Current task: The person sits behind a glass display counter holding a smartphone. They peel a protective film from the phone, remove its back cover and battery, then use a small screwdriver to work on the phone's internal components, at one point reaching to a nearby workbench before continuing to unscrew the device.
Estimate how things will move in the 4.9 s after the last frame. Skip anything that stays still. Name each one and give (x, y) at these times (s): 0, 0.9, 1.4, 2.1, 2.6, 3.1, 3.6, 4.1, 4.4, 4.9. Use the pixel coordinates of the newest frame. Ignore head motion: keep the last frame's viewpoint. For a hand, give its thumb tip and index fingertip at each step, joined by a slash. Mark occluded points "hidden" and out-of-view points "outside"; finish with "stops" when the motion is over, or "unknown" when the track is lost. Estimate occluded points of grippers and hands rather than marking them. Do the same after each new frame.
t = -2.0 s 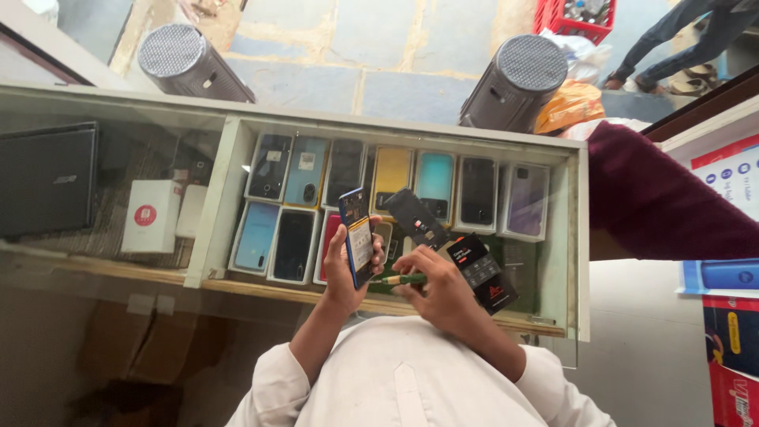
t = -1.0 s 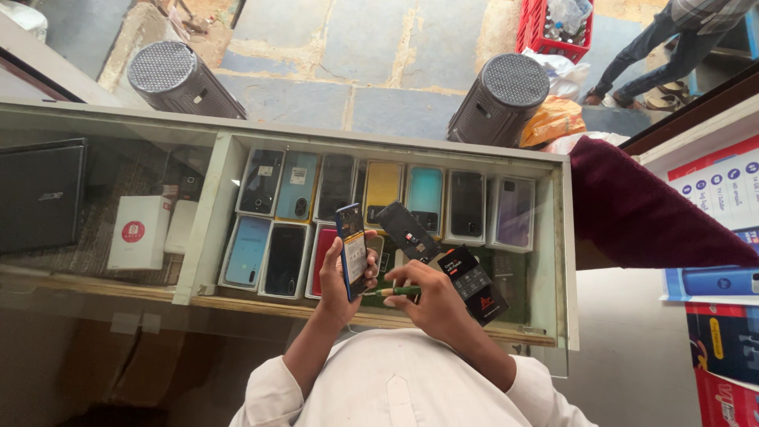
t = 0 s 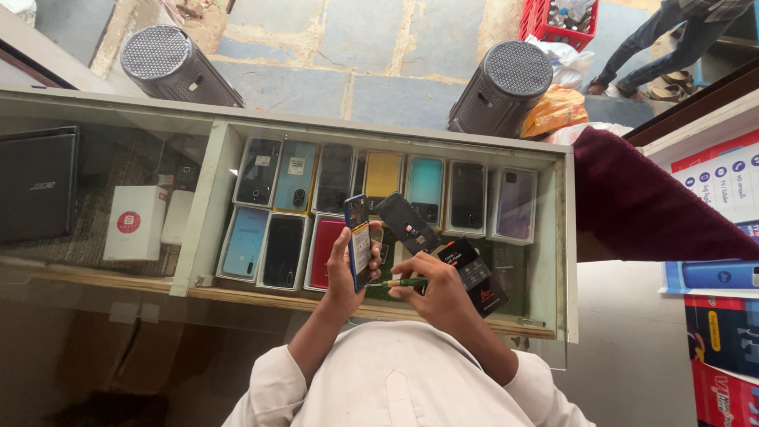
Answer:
blue smartphone with exposed battery: (359, 243) (361, 241) (352, 241) (361, 235) (358, 235) (360, 234) (371, 240) (375, 245) stops
small green screwdriver: (401, 282) (396, 284) (407, 265) (385, 276) (384, 273) (374, 278) (376, 295) (374, 304) (369, 298) (376, 295)
left hand: (344, 228)/(377, 226) (345, 226)/(377, 223) (330, 227)/(372, 223) (340, 222)/(381, 220) (338, 222)/(374, 218) (340, 219)/(379, 219) (351, 224)/(392, 230) (354, 226)/(396, 237) (355, 227)/(396, 236) (361, 226)/(402, 237)
right hand: (393, 290)/(396, 274) (397, 288)/(397, 277) (410, 271)/(407, 258) (372, 282)/(374, 272) (372, 281)/(373, 275) (373, 286)/(376, 273) (374, 299)/(376, 283) (373, 304)/(374, 290) (371, 305)/(373, 285) (380, 301)/(378, 282)

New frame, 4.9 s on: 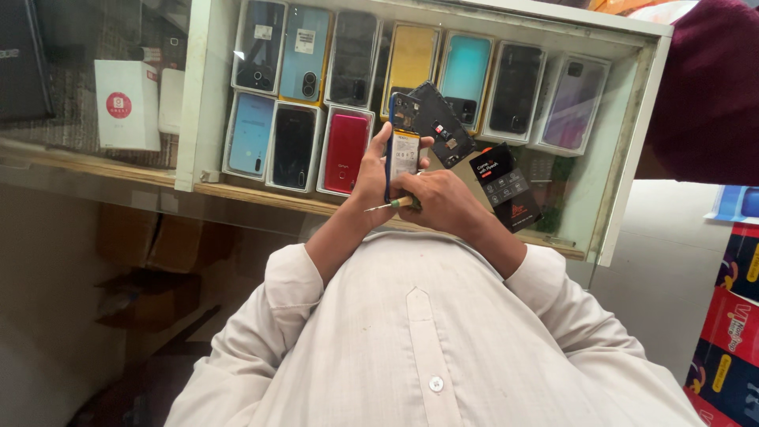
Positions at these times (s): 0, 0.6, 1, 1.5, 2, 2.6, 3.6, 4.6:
blue smartphone with exposed battery: (403, 146) (403, 145) (395, 143) (365, 139) (356, 138) (348, 141) (374, 141) (360, 144)
small green screwdriver: (395, 204) (393, 203) (438, 161) (451, 134) (462, 141) (418, 185) (421, 185) (413, 181)
left hand: (382, 123)/(430, 140) (389, 119)/(433, 138) (377, 116)/(423, 129) (335, 118)/(394, 118) (320, 122)/(386, 114) (310, 131)/(377, 115) (356, 148)/(393, 127) (338, 143)/(380, 125)
right hand: (399, 210)/(399, 191) (396, 209)/(397, 188) (430, 162)/(434, 147) (441, 133)/(455, 127) (464, 138)/(458, 131) (420, 193)/(427, 180) (410, 188)/(428, 184) (416, 180)/(413, 166)

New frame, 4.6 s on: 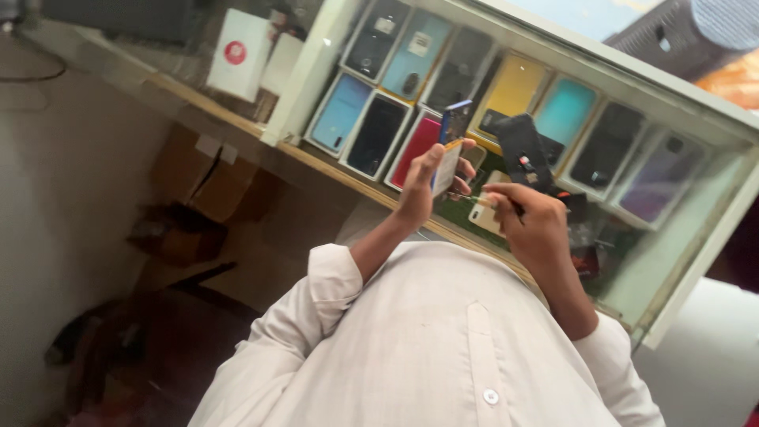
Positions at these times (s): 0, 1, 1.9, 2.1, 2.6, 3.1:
blue smartphone with exposed battery: (449, 151) (448, 150) (445, 149) (443, 150) (430, 152) (427, 151)
small green screwdriver: (486, 200) (487, 205) (485, 203) (488, 202) (503, 207) (490, 215)
left hand: (434, 142)/(472, 139) (431, 143)/(471, 143) (428, 139)/(468, 144) (426, 136)/(467, 143) (402, 131)/(462, 141) (397, 134)/(458, 137)
right hand: (490, 200)/(491, 186) (486, 209)/(492, 195) (481, 207)/(488, 197) (482, 212)/(492, 200) (501, 213)/(512, 205) (488, 216)/(498, 212)

